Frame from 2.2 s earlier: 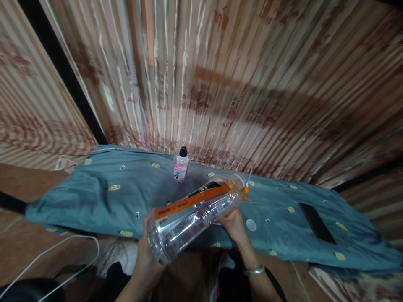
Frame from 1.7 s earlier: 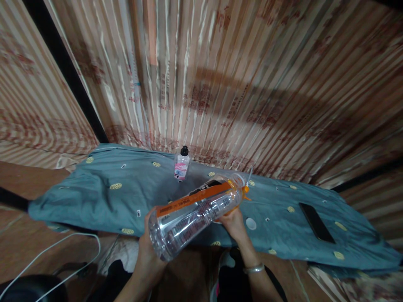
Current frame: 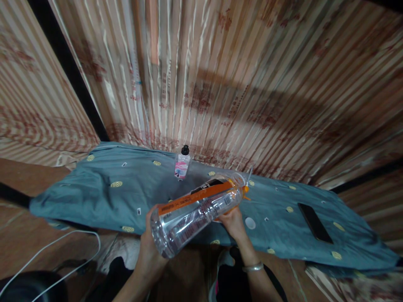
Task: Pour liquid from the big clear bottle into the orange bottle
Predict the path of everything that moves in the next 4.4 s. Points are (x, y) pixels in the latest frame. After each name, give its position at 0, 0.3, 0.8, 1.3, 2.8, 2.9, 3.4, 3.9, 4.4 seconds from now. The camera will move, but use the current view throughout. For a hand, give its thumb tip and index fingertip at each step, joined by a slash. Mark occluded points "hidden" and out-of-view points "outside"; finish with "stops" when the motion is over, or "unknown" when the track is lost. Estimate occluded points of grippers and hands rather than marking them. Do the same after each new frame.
left hand: (185, 229)/(164, 206) (175, 221)/(163, 206) (177, 224)/(161, 207) (182, 224)/(164, 206) (185, 228)/(165, 207) (186, 228)/(164, 207) (185, 228)/(163, 206) (184, 228)/(162, 206) (181, 231)/(163, 206)

